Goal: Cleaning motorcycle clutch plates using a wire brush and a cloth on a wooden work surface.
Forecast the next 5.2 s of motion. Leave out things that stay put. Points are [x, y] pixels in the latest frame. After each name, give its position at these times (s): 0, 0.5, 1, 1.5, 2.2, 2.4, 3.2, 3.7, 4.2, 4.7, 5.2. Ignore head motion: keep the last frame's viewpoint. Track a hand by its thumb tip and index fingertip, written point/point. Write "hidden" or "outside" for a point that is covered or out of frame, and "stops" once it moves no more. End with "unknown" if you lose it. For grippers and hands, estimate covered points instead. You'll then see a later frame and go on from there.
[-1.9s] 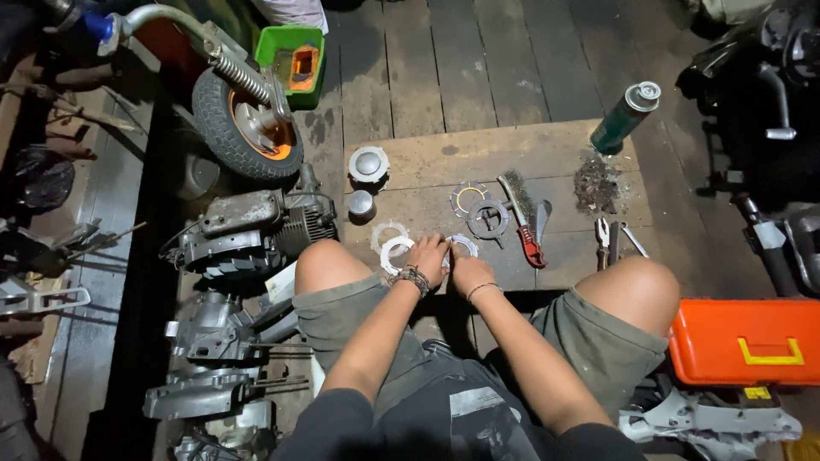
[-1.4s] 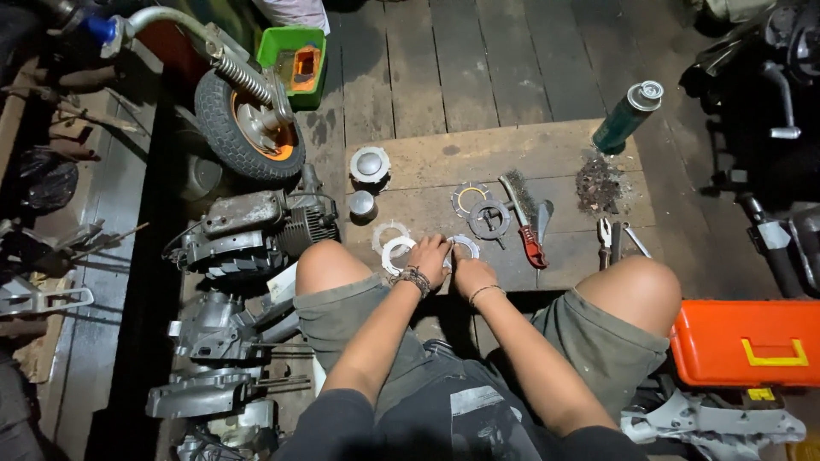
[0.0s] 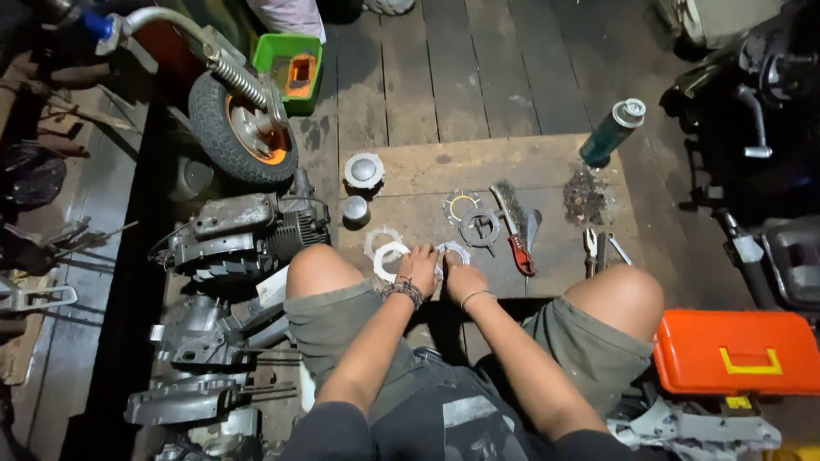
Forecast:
right hand: [456, 271]/[449, 253] [455, 270]/[446, 250] [452, 269]/[446, 256] [451, 274]/[445, 253] [454, 273]/[447, 260] [455, 274]/[448, 262] [455, 273]/[450, 272] [456, 274]/[449, 269] [453, 274]/[448, 272] [455, 275]/[447, 260] [455, 275]/[448, 266]

